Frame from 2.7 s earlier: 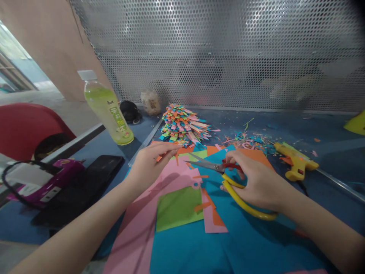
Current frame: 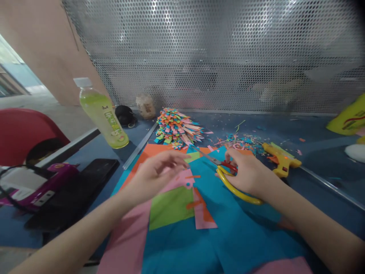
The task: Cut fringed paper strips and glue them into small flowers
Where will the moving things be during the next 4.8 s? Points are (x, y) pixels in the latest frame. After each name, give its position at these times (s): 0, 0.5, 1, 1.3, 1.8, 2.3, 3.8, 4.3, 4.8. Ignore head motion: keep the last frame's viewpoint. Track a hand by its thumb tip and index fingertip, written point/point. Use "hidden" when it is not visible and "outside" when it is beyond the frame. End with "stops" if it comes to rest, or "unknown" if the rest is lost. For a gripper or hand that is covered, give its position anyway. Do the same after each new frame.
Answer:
yellow and red handled scissors: (225, 171) (224, 170) (223, 170) (224, 168) (223, 170) (223, 162) (223, 165) (222, 166) (222, 168)
long orange paper strip: hidden (180, 166) (180, 166) (183, 166) (188, 165) (193, 165) hidden hidden (201, 172)
short orange paper strip: (194, 204) (194, 204) (194, 204) (194, 204) (194, 204) (194, 204) (195, 206) (206, 199) (217, 192)
right hand: (222, 171)/(227, 164) (220, 172)/(228, 167) (221, 170)/(228, 165) (222, 169)/(228, 164) (221, 172)/(227, 167) (216, 167)/(224, 157) (215, 173)/(223, 158) (214, 175)/(221, 160) (207, 176)/(218, 160)

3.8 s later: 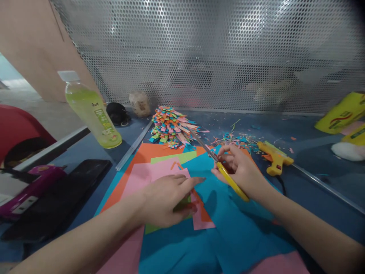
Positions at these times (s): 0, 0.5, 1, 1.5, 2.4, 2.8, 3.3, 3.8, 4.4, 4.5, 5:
yellow and red handled scissors: (220, 165) (219, 166) (219, 169) (219, 170) (225, 170) (224, 174) (223, 171) (222, 173) (216, 172) (216, 172) (214, 174)
long orange paper strip: hidden hidden (198, 173) (206, 177) (209, 188) (204, 177) (208, 181) (202, 178) (202, 173) stops
short orange paper strip: (192, 207) (203, 199) (214, 192) stops
left hand: (193, 209)/(204, 183) (185, 192)/(205, 183) (198, 169)/(196, 155) (207, 183)/(205, 163) (208, 192)/(209, 165) (203, 179)/(196, 156) (207, 187)/(203, 165) (201, 177)/(194, 158) stops
right hand: (212, 173)/(220, 158) (211, 175)/(218, 159) (205, 176)/(216, 160) (206, 181)/(214, 164) (210, 186)/(218, 164) (204, 187)/(213, 166) (206, 181)/(213, 163) (207, 182)/(215, 162) (207, 181)/(214, 163) (208, 184)/(214, 163) (209, 189)/(213, 166)

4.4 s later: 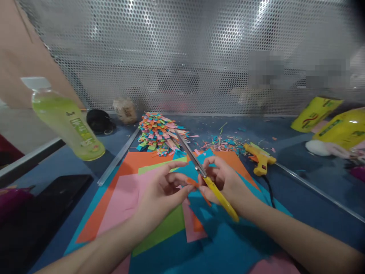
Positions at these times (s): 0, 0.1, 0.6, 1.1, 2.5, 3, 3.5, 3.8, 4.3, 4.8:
yellow and red handled scissors: (207, 180) (207, 180) (205, 183) (211, 179) (212, 189) (212, 190) (212, 189) (212, 190) (211, 189) (214, 184)
long orange paper strip: (193, 183) (194, 183) (192, 183) (193, 179) (177, 170) (178, 170) (178, 170) (177, 169) (174, 167) (155, 158)
left hand: (195, 185)/(187, 165) (195, 185)/(187, 166) (195, 186)/(185, 168) (189, 181)/(181, 164) (171, 172)/(159, 160) (172, 171)/(161, 161) (173, 172)/(162, 162) (172, 172)/(162, 162) (173, 169)/(162, 159) (168, 164)/(157, 156)
right hand: (198, 190)/(204, 171) (199, 193)/(205, 171) (201, 198)/(204, 174) (198, 192)/(206, 172) (205, 206)/(206, 185) (204, 203)/(208, 184) (202, 207)/(209, 185) (203, 207)/(209, 184) (202, 207)/(209, 186) (204, 200)/(211, 181)

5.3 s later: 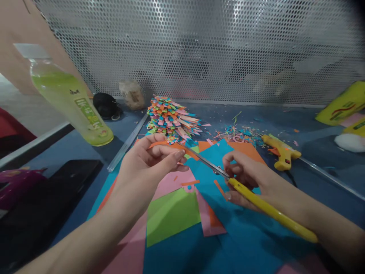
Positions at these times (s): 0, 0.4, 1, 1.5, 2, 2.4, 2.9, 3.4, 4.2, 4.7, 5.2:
yellow and red handled scissors: (232, 182) (230, 182) (231, 182) (231, 183) (230, 182) (238, 152) (233, 154) (231, 154) (230, 159) (233, 171) (232, 179)
long orange paper strip: (168, 145) (175, 149) (177, 149) (178, 149) (177, 149) (192, 160) (185, 171) (179, 180) stops
short orange paper strip: (221, 190) (221, 190) (221, 190) (221, 190) (221, 190) (221, 190) (221, 190) (212, 179) (197, 162) (182, 142) (182, 145)
left hand: (184, 153)/(168, 143) (186, 154)/(171, 145) (185, 154)/(171, 147) (183, 152)/(171, 145) (184, 154)/(170, 148) (194, 157)/(187, 155) (194, 180)/(197, 170) (217, 194)/(232, 185) (202, 164)/(195, 149) (187, 145)/(176, 129) (187, 147)/(174, 138)
right hand: (220, 198)/(228, 179) (218, 199)/(228, 178) (219, 201)/(228, 179) (220, 200)/(229, 178) (221, 201)/(229, 178) (224, 157)/(235, 148) (225, 159)/(234, 148) (224, 160)/(234, 148) (220, 167)/(232, 153) (223, 183)/(229, 166) (219, 192)/(225, 172)

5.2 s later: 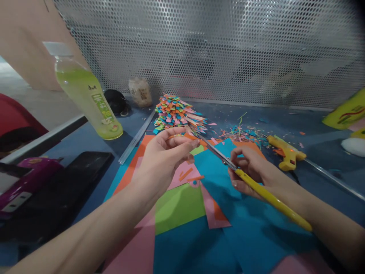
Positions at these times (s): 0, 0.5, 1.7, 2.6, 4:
yellow and red handled scissors: (239, 173) (239, 172) (239, 172) (240, 173) (250, 143)
short orange paper strip: (193, 139) (194, 137) (190, 135) (190, 133) (182, 163)
left hand: (198, 141)/(185, 132) (201, 142)/(187, 131) (200, 141)/(188, 133) (197, 138)/(192, 133) (186, 157)/(186, 148)
right hand: (227, 184)/(232, 167) (227, 184)/(234, 168) (229, 186)/(236, 168) (228, 186)/(238, 169) (241, 145)/(258, 139)

